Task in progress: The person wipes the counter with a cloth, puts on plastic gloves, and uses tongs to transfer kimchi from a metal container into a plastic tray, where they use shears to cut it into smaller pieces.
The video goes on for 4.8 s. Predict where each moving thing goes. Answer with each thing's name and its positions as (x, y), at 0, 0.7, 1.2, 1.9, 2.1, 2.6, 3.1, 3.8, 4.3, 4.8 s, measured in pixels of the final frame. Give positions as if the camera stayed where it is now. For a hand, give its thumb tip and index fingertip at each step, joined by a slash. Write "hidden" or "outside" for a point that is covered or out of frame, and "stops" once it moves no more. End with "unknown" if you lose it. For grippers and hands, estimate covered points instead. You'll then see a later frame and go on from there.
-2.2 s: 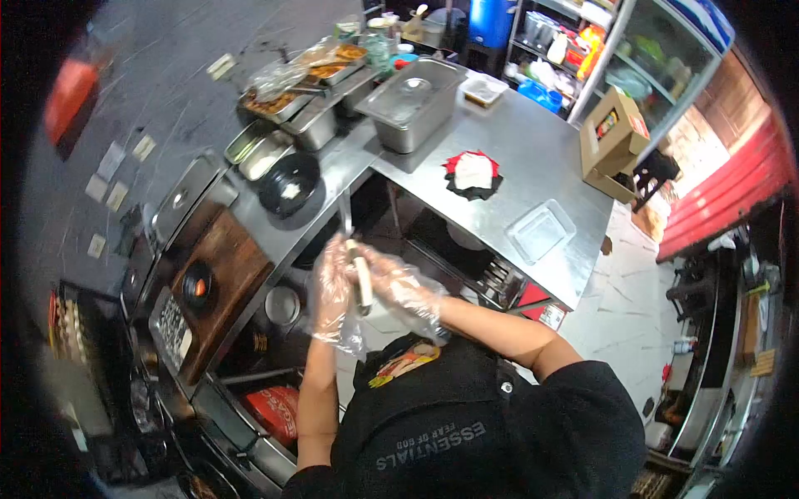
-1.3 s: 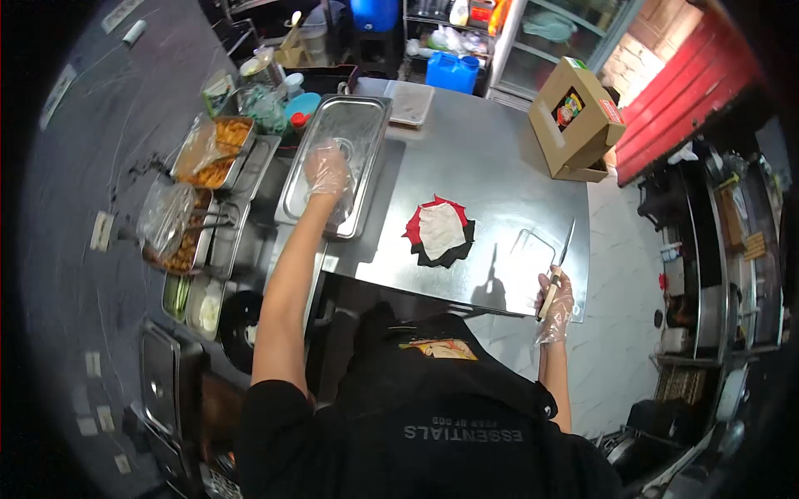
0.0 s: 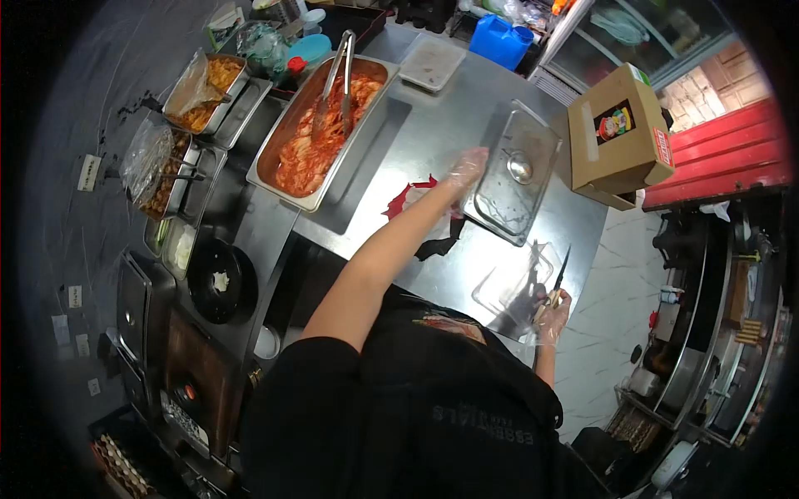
kitchen shears with cream handles: (554, 291) (453, 207) (442, 203) (485, 237) (481, 234) (467, 227) (450, 222) (454, 224) (457, 228) (467, 237)
red, white and black cloth: (427, 220) (333, 235) (266, 219) stops
clear plastic tray: (514, 282) (423, 219) (401, 209) stops
metal tongs: (337, 80) (337, 80) (337, 80) (330, 97) (332, 87) (330, 97) (259, 124) (279, 149) (251, 141) (267, 155)
piece of kimchi: hidden hidden hidden hidden hidden hidden hidden hidden (297, 117) (345, 125)
left hand: (488, 150)/(491, 147) (323, 232)/(311, 217) (243, 205)/(237, 196) (323, 73)/(330, 70) (308, 83)/(332, 79) (329, 74)/(339, 70) (230, 140)/(241, 114) (266, 164)/(268, 148) (226, 163)/(232, 153) (222, 192)/(228, 173)
right hand: (549, 292)/(553, 287) (454, 221)/(460, 204) (433, 215)/(446, 203) (472, 249)/(490, 237) (467, 245)/(482, 234) (454, 241)/(471, 229) (436, 236)/(453, 223) (444, 240)/(459, 225) (448, 245)/(462, 231) (456, 254)/(472, 241)

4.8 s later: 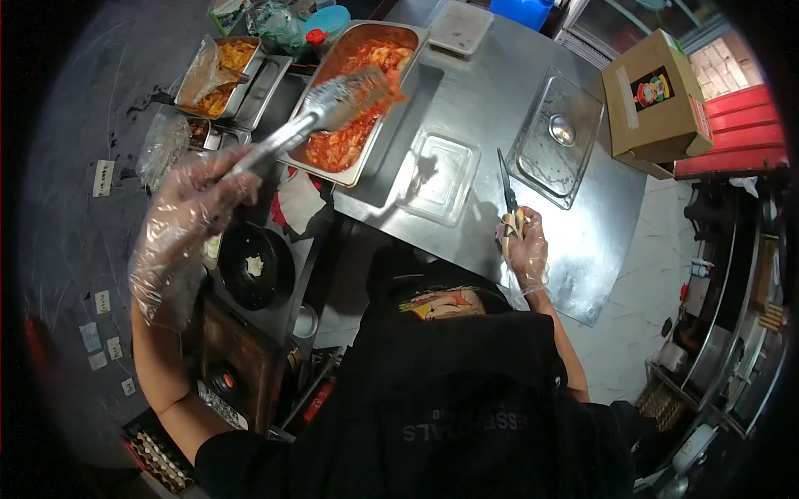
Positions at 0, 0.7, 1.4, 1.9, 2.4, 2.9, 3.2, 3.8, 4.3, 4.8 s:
kitchen shears with cream handles: (512, 206) (511, 226) (485, 235) (466, 229) (482, 217) (483, 212) (483, 212) (494, 197) (503, 212) (503, 244)
metal tongs: (300, 128) (394, 218) (407, 192) (402, 203) (389, 207) (397, 207) (389, 204) (384, 215) (383, 208) (390, 197)
piece of kimchi: (388, 90) (448, 166) (448, 163) (452, 161) (449, 162) (450, 164) (452, 161) (447, 168) stops
left hand: (251, 174)/(256, 153) (380, 244)/(369, 221) (390, 209)/(386, 190) (389, 229)/(388, 223) (369, 234)/(364, 217) (374, 232)/(373, 221) (370, 228)/(372, 224) (356, 229)/(367, 234) (363, 221)/(365, 229) (368, 213)/(379, 190)
right hand: (502, 224)/(518, 210) (498, 242)/(511, 230) (478, 236)/(473, 245) (473, 223)/(452, 238) (473, 234)/(477, 223) (481, 222)/(477, 217) (477, 231)/(489, 212) (508, 213)/(505, 184) (498, 239)/(516, 207) (490, 265)/(510, 247)

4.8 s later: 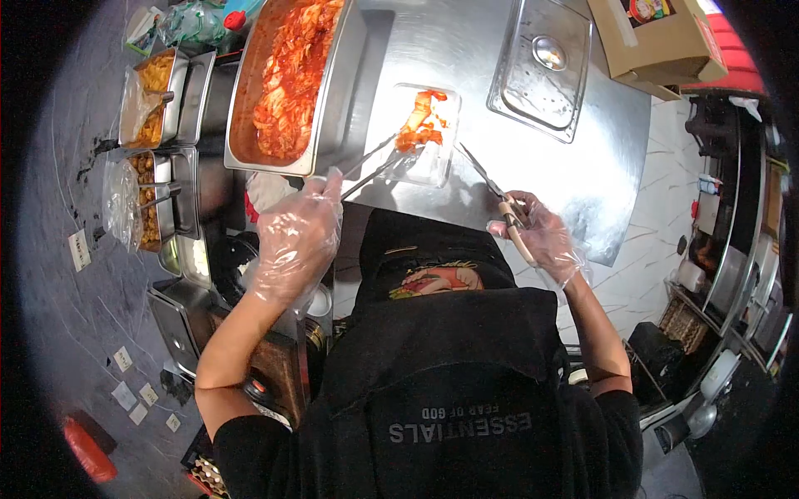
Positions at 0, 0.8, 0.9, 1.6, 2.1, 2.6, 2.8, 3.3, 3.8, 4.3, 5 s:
kitchen shears with cream handles: (502, 198) (440, 198) (435, 196) (436, 193) (436, 189) (435, 190) (434, 186) (432, 186) (448, 181) (456, 189) (454, 193)
metal tongs: (356, 177) (369, 183) (370, 189) (363, 199) (366, 198) (364, 196) (365, 199) (361, 198) (362, 199) (354, 176) (365, 178)
left hand: (334, 205)/(340, 174) (347, 220)/(352, 214) (351, 225)/(355, 219) (346, 231)/(348, 225) (347, 229)/(348, 222) (343, 227)/(343, 219) (339, 230)/(341, 224) (333, 231)/(335, 222) (333, 237)/(334, 224) (337, 217)/(330, 195) (345, 211)/(337, 191)
right hand: (491, 227)/(510, 199) (471, 200)/(431, 216) (449, 195)/(422, 215) (433, 190)/(424, 208) (433, 191)/(431, 212) (435, 191)/(431, 209) (439, 183)/(427, 204) (443, 168)/(423, 208) (448, 170)/(433, 199) (458, 182)/(445, 211) (458, 189)/(446, 217)

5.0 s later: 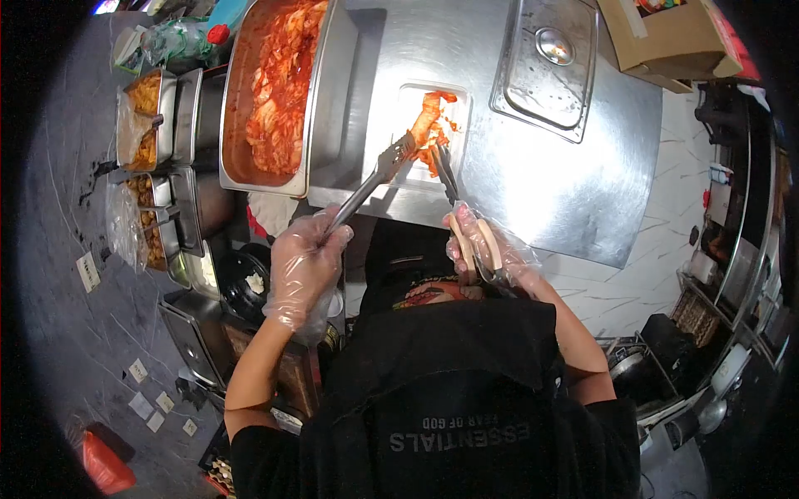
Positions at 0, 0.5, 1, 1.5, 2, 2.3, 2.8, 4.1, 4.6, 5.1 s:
kitchen shears with cream handles: (456, 206) (445, 207) (438, 196) (441, 188) (439, 178) (436, 177) (438, 170) (455, 180) (475, 184) (472, 186)
metal tongs: (362, 193) (364, 198) (370, 204) (370, 207) (368, 207) (364, 210) (347, 217) (328, 178) (221, 203) (217, 152)
left hand: (344, 230)/(334, 208) (342, 239)/(334, 223) (349, 244)/(341, 226) (346, 246)/(340, 228) (344, 250)/(338, 233) (338, 255)/(331, 234) (321, 261)/(311, 238) (299, 249)/(290, 216) (217, 260)/(201, 237) (216, 179)/(204, 156)
right hand: (459, 203)/(449, 229) (455, 199)/(433, 226) (434, 193)/(426, 212) (435, 188)/(430, 209) (436, 177)/(430, 200) (435, 171)/(427, 196) (444, 157)/(429, 185) (454, 165)/(456, 206) (465, 182)/(474, 207) (462, 181)/(471, 206)

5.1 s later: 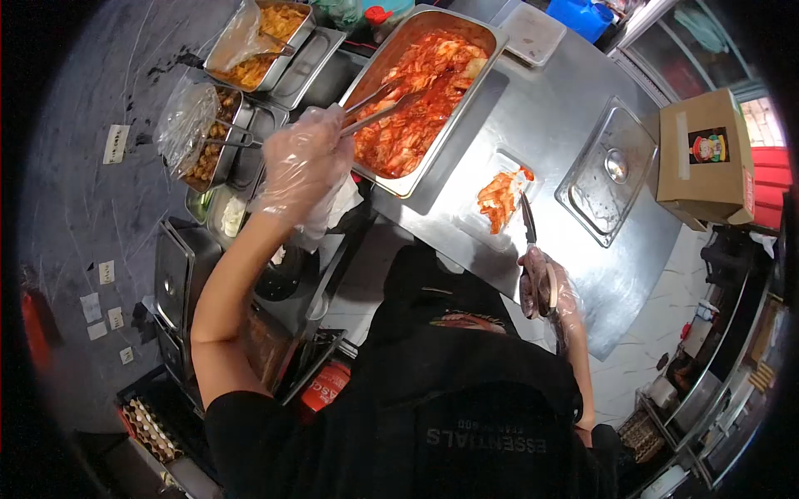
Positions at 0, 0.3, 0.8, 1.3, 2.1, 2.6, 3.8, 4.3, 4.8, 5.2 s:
kitchen shears with cream handles: (533, 249) (541, 253) (536, 256) (543, 269) (520, 254) (514, 246) (519, 241) (520, 250) (522, 257) (525, 255)
metal tongs: (360, 116) (352, 103) (320, 113) (468, 220) (468, 230) (466, 231) (442, 232) (377, 117) (393, 87) (340, 82)
piece of kimchi: hidden (403, 80) (385, 80) (519, 192) (520, 201) (517, 202) hidden hidden hidden hidden
piece of kimchi: hidden hidden hidden hidden hidden hidden hidden hidden (437, 64) (398, 50)
left hand: (345, 137)/(343, 111) (334, 122)/(328, 104) (288, 143)/(282, 126) (440, 249)/(433, 232) (445, 249)/(441, 252) (443, 253)/(441, 252) (416, 263)/(408, 236) (359, 152)/(346, 122) (381, 108)/(374, 86) (312, 113)/(307, 98)
right hand: (530, 243)/(524, 265) (537, 248)/(530, 270) (530, 254)/(526, 270) (538, 270)/(533, 279) (530, 242)/(502, 266) (529, 234)/(500, 248) (530, 249)/(512, 268) (522, 246)/(511, 272) (522, 252)/(511, 278) (525, 252)/(516, 276)

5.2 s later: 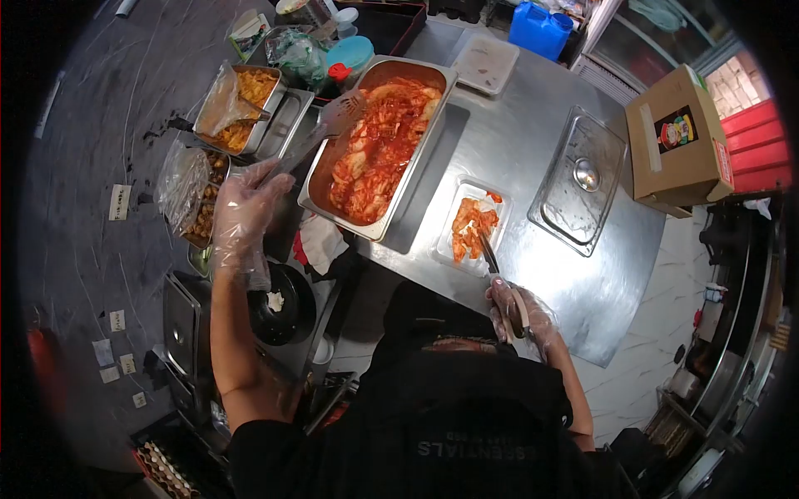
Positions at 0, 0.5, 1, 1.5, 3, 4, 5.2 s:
kitchen shears with cream handles: (497, 278) (503, 284) (514, 287) (480, 281) (479, 279) (480, 275) (488, 254)
metal tongs: (307, 145) (304, 181) (430, 261) (434, 271) (432, 270) (430, 272) (416, 271)
piece of kimchi: (353, 109) (377, 125) (481, 223) (483, 225) (483, 227) (480, 231) (471, 227)
left hand: (286, 176)/(282, 162) (272, 232)/(265, 209) (413, 296)/(404, 279) (414, 301)/(418, 304) (409, 292)/(409, 290) (402, 292)/(403, 295) (382, 297)/(386, 295)
right hand: (495, 275)/(493, 299) (503, 282)/(498, 303) (517, 286)/(506, 308) (488, 273)/(461, 295) (471, 274)/(466, 292) (472, 267)/(464, 281) (491, 243)/(474, 268)

